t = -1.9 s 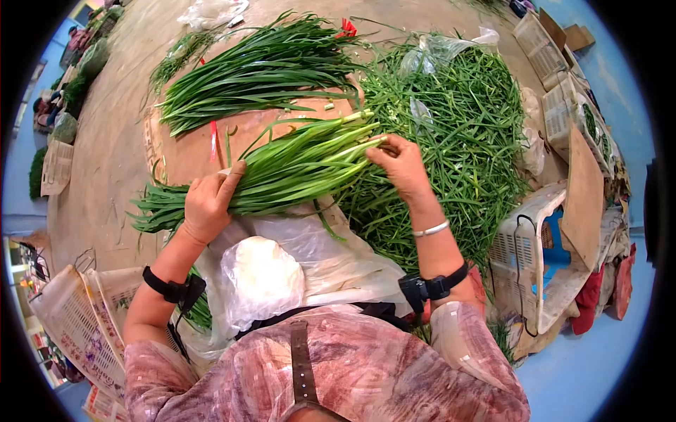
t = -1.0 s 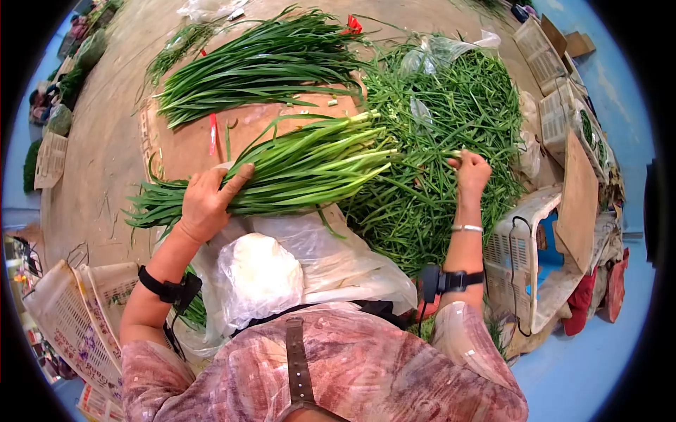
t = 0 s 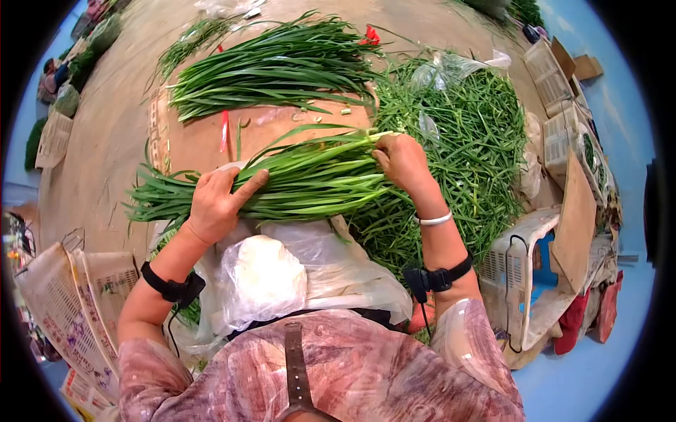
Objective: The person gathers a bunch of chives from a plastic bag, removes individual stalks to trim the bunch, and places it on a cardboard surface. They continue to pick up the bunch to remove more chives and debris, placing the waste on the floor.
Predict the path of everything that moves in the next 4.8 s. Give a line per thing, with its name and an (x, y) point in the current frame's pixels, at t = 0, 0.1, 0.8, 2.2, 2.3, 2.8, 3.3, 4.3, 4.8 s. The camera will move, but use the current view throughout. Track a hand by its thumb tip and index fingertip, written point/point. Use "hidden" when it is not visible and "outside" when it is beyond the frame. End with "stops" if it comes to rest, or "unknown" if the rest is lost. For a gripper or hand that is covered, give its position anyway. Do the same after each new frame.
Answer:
bunch of green chives with pale stems: (272, 181) (272, 182) (279, 182) (271, 184) (275, 181) (263, 169) (266, 174) (267, 185) (260, 186)
left hand: (239, 194)/(265, 168) (235, 195)/(261, 168) (239, 192)/(266, 163) (238, 197)/(258, 153) (238, 195)/(261, 151) (218, 179)/(225, 141) (226, 182)/(241, 151) (231, 185)/(241, 154) (228, 186)/(247, 163)
right hand: (375, 152)/(378, 147) (376, 153)/(379, 146) (448, 149)/(459, 146) (469, 132)/(472, 124) (440, 144)/(452, 133) (380, 193)/(376, 172) (392, 127)/(389, 132) (396, 165)/(394, 168) (448, 108)/(449, 108)

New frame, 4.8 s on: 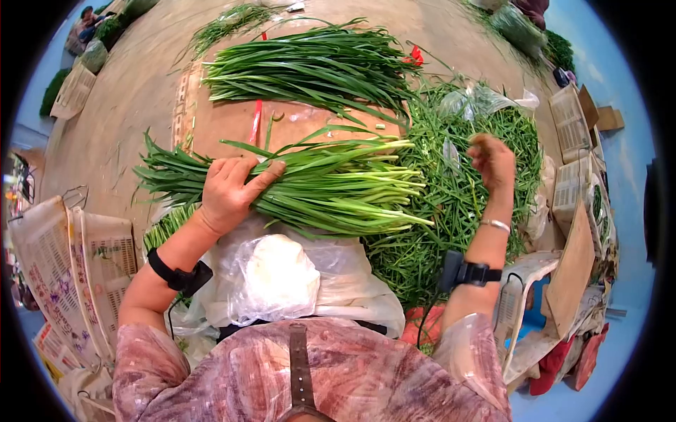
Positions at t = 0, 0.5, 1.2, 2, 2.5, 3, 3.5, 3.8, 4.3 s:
bunch of green chives with pale stems: (289, 185) (278, 188) (294, 181) (278, 108) (258, 177) (266, 178) (282, 177) stops
left hand: (257, 178)/(281, 159) (259, 179)/(284, 160) (253, 174)/(276, 142) (222, 171)/(241, 160) (225, 212)/(246, 208) (221, 220)/(244, 222) (234, 213)/(259, 205) (239, 220)/(264, 210) (240, 212)/(266, 185)
right hand: (478, 143)/(479, 143) (339, 142)/(338, 136) (454, 150)/(449, 155) (463, 93)/(453, 93) (396, 113)/(395, 110) (383, 151)/(380, 138) (449, 169)/(447, 162) (405, 125)/(401, 125) (404, 178)/(402, 163)

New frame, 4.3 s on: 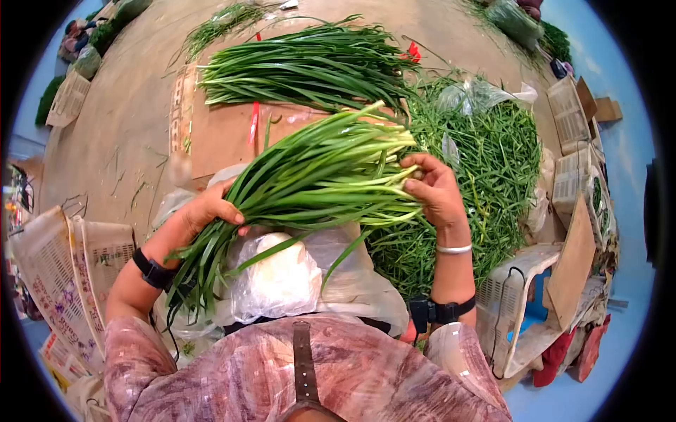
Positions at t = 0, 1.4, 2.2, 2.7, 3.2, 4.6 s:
bunch of green chives with pale stems: (285, 185) (278, 185) (271, 177) (279, 196) (276, 194) (256, 209)
left hand: (241, 219)/(266, 189) (240, 218)/(266, 199) (235, 213)/(254, 192) (237, 227)/(263, 177) (236, 226)/(260, 187) (233, 230)/(249, 206)
right hand: (404, 179)/(401, 163) (447, 177)/(452, 160) (383, 135)/(374, 111) (380, 224)/(367, 201) (366, 184)/(357, 172) (338, 221)/(314, 148)

